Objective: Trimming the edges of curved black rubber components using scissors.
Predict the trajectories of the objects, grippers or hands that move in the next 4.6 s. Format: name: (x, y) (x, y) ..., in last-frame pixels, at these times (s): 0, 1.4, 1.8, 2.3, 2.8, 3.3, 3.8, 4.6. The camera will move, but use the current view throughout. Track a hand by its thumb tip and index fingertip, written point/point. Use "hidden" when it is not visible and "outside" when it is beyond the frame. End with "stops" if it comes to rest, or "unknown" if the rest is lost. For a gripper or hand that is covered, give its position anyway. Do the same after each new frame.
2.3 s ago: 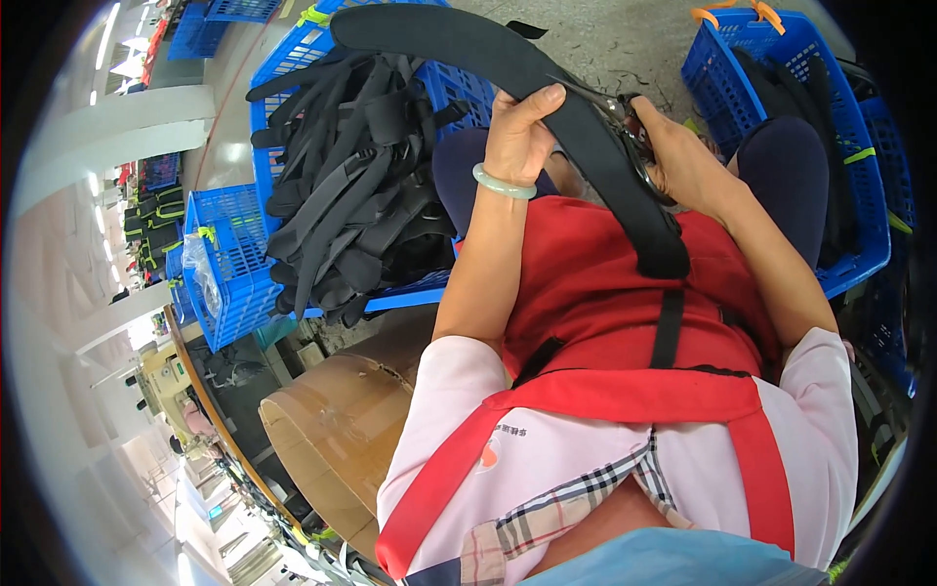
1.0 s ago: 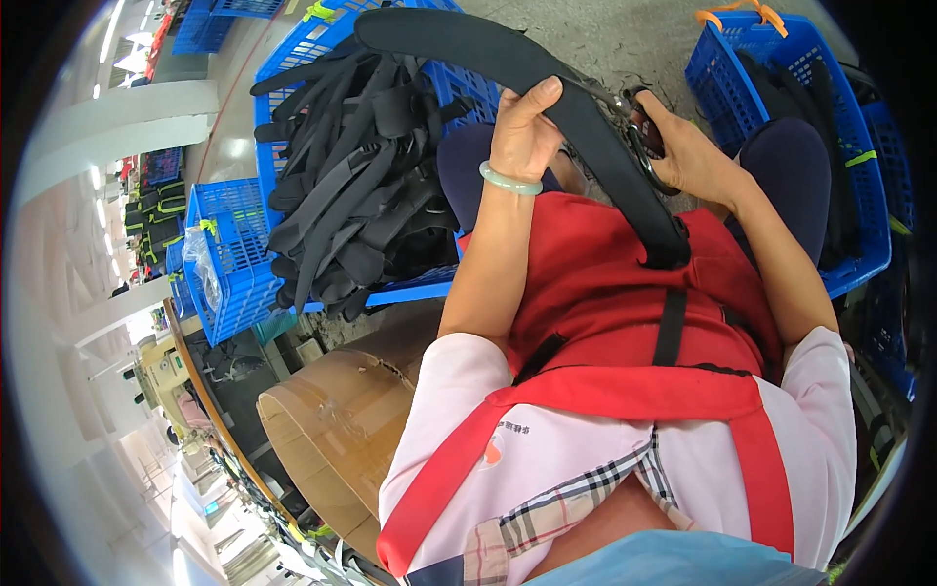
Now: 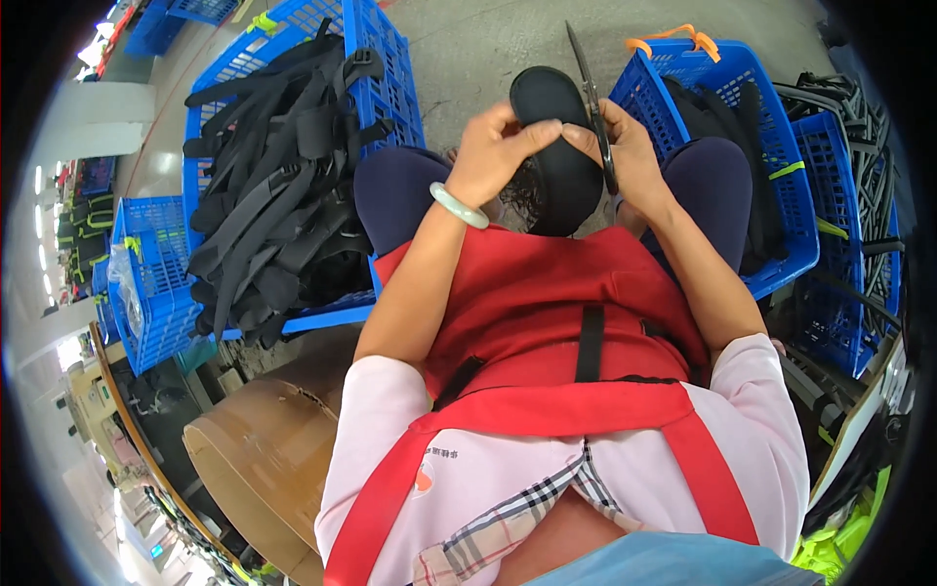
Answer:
black-handled metal scissors: (594, 105) (599, 162) (602, 163) (634, 173) (651, 187) (669, 193) (690, 197) (683, 185)
curved black padded strap: (562, 158) (530, 179) (530, 183) (559, 202) (567, 212) (576, 222) (591, 246) (601, 257)
left hand: (555, 133)/(553, 126) (526, 124)/(531, 120) (527, 127)/(532, 123) (582, 166)/(582, 157) (592, 179)/(593, 173) (605, 195)/(607, 186) (630, 220)/(631, 209) (641, 238)/(633, 224)
right hand: (563, 132)/(569, 120) (596, 228)/(608, 191) (604, 221)/(609, 192) (637, 231)/(656, 202) (656, 263)/(662, 201) (671, 246)/(697, 219) (702, 250)/(725, 206) (709, 222)/(706, 153)

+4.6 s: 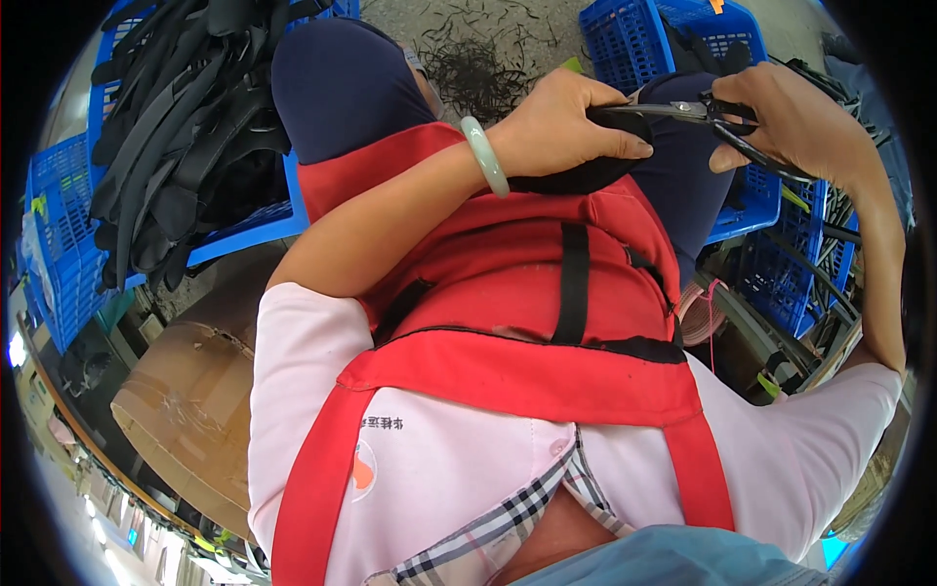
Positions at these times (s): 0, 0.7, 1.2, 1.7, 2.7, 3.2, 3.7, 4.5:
black-handled metal scissors: (700, 111) (691, 38) (626, 61) (590, 111) (591, 97) (588, 92) (583, 90) (593, 82)
curved black padded strap: (589, 167) (615, 81) outside outside outside outside outside outside
left hand: (646, 154)/(631, 137) (566, 70)/(559, 32) (522, 23)/outside (483, 12)/outside (516, 45)/(514, 18) (523, 53)/(521, 27) (524, 52)/(524, 27) (533, 60)/(533, 29)
right hand: (724, 158)/(732, 89) (665, 58)/(670, 43) (587, 81)/(600, 73) (580, 175)/(596, 143) (574, 156)/(595, 125) (568, 152)/(600, 128) (565, 134)/(590, 126) (567, 108)/(576, 115)

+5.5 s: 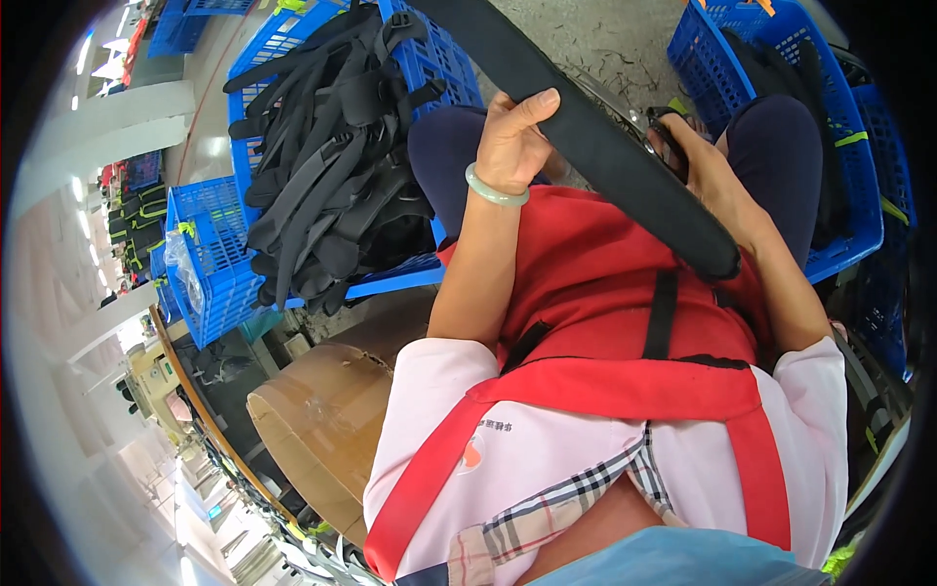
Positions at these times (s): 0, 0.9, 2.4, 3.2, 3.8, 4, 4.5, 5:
black-handled metal scissors: (644, 126) (629, 127) (643, 131) (631, 123) (667, 100) (672, 103) (847, 103) (795, 74)
curved black padded strap: (568, 117) (561, 109) (559, 112) (573, 111) (555, 103) (577, 102) (794, 80) hidden
left hand: (548, 102)/(544, 82) (566, 110)/(556, 91) (561, 101)/(547, 84) (568, 100)/(557, 83) (558, 98)/(550, 82) (573, 95)/(566, 77) (571, 99)/(585, 79) (599, 122)/(601, 104)
right hand: (650, 180)/(650, 140) (642, 175)/(643, 138) (656, 177)/(657, 140) (630, 165)/(633, 145) (656, 139)/(658, 138) (662, 157)/(662, 153) (811, 81)/(803, 78) (770, 95)/(763, 90)

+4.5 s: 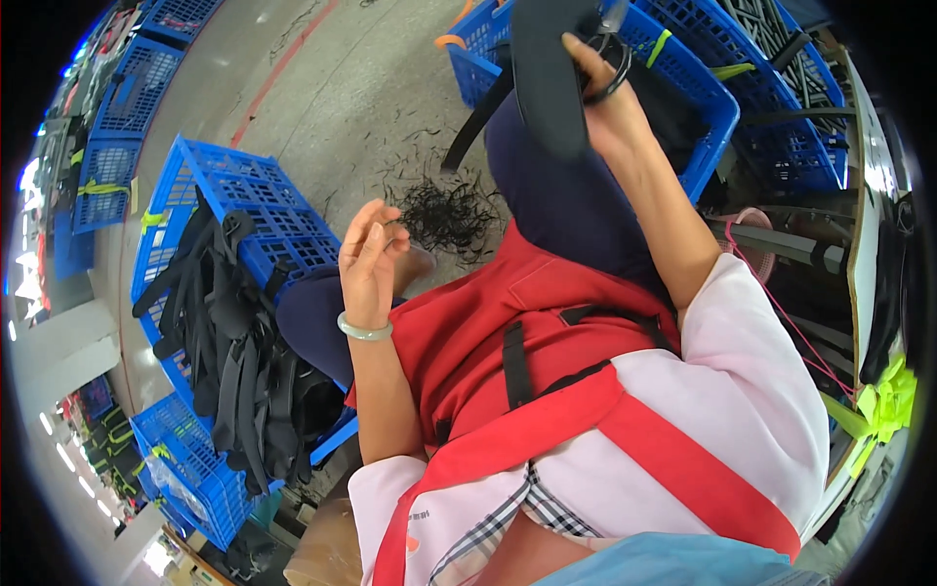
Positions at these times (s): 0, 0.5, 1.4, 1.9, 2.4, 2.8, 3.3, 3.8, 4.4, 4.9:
black-handled metal scissors: (609, 35) (551, 52) (474, 84) (461, 117) (400, 209) (436, 210) (407, 165) (398, 185) (387, 203) (398, 203)
curved black padded strap: hidden hidden (252, 267) (227, 286) (326, 258) (381, 237) (300, 205) (299, 221) (310, 221) (309, 222)
left hand: (372, 230)/(377, 203) (407, 231)/(402, 212) (244, 280)/(238, 271) (258, 278)/(254, 285) (512, 284)/(495, 286) (412, 261)/(414, 239) (367, 223)/(356, 210) (293, 217)/(281, 211) (319, 217)/(305, 214) (322, 222)/(308, 216)
right hand: (563, 48)/(556, 52) (557, 80)/(550, 80) (474, 113)/(478, 107) (464, 139)/(468, 128) (423, 218)/(418, 243) (473, 228)/(437, 251) (412, 219)/(415, 192) (414, 235)/(413, 200) (395, 248)/(403, 204) (402, 242)/(411, 211)

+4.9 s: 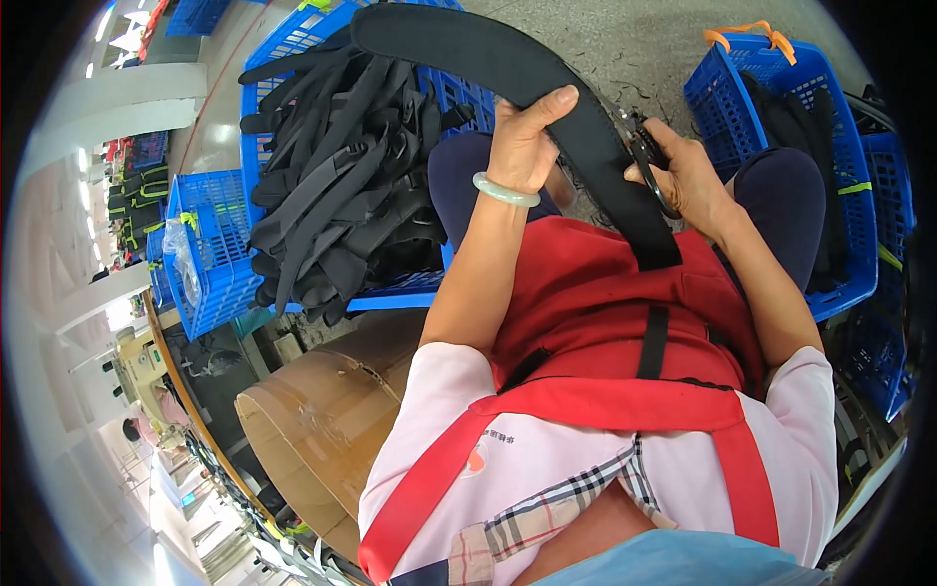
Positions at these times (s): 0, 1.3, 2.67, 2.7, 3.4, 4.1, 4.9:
black-handled metal scissors: (637, 138) (636, 137) (639, 143) (639, 143) (692, 121) (697, 173) (699, 173)
curved black padded strap: (548, 88) (532, 87) (569, 115) (572, 115) (643, 165) (612, 183) (621, 193)
left hand: (570, 99)/(559, 82) (569, 105)/(555, 86) (584, 122)/(574, 103) (587, 123)/(577, 103) (646, 157)/(630, 116) (614, 125)/(616, 116) (628, 132)/(629, 124)
right hand: (623, 174)/(638, 153) (624, 181)/(647, 152) (622, 180)/(642, 156) (623, 179)/(642, 156) (653, 135)/(668, 131) (675, 229)/(711, 184) (679, 225)/(715, 186)

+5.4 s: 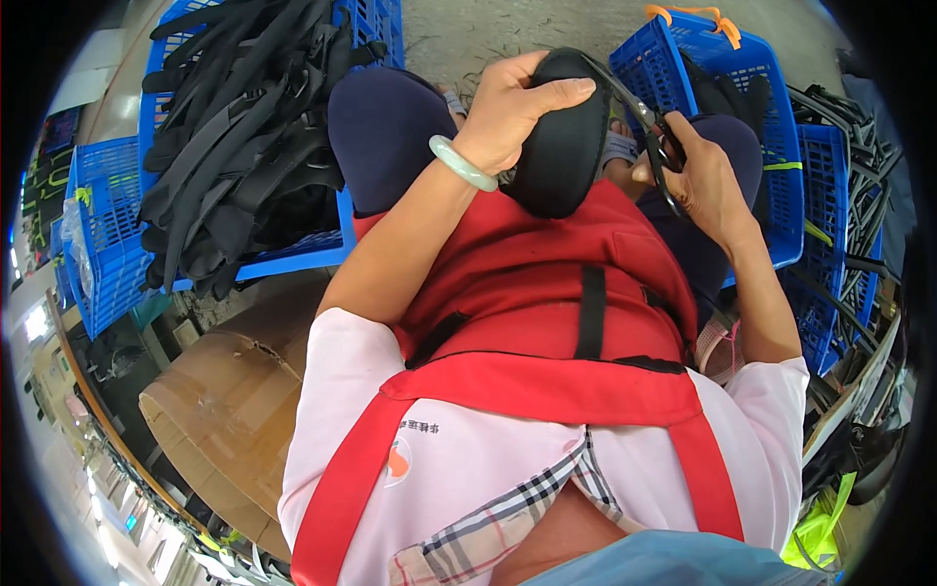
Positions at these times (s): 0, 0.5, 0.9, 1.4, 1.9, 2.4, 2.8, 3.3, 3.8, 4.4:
black-handled metal scissors: (649, 120) (669, 139) (681, 142) (687, 144) (694, 138) (694, 122) (674, 88) (615, 116) (605, 135) (594, 132)
curved black padded strap: (562, 144) (572, 160) (576, 168) (578, 173) (580, 183) (579, 192) (571, 167) (549, 124) (542, 115) (543, 112)
left hand: (583, 89)/(589, 79) (603, 117)/(610, 103) (614, 131)/(623, 114) (616, 139)/(627, 124) (625, 157)/(635, 142) (630, 167)/(638, 156) (607, 135)/(617, 126) (548, 62)/(553, 61) (529, 54)/(535, 53) (532, 56)/(533, 52)
right hand: (633, 170)/(664, 141) (662, 185)/(689, 167) (675, 205)/(698, 159) (682, 200)/(712, 168) (694, 191)/(722, 156) (708, 169)/(713, 111) (680, 143)/(698, 96) (591, 176)/(632, 137) (583, 175)/(592, 146) (571, 174)/(589, 153)

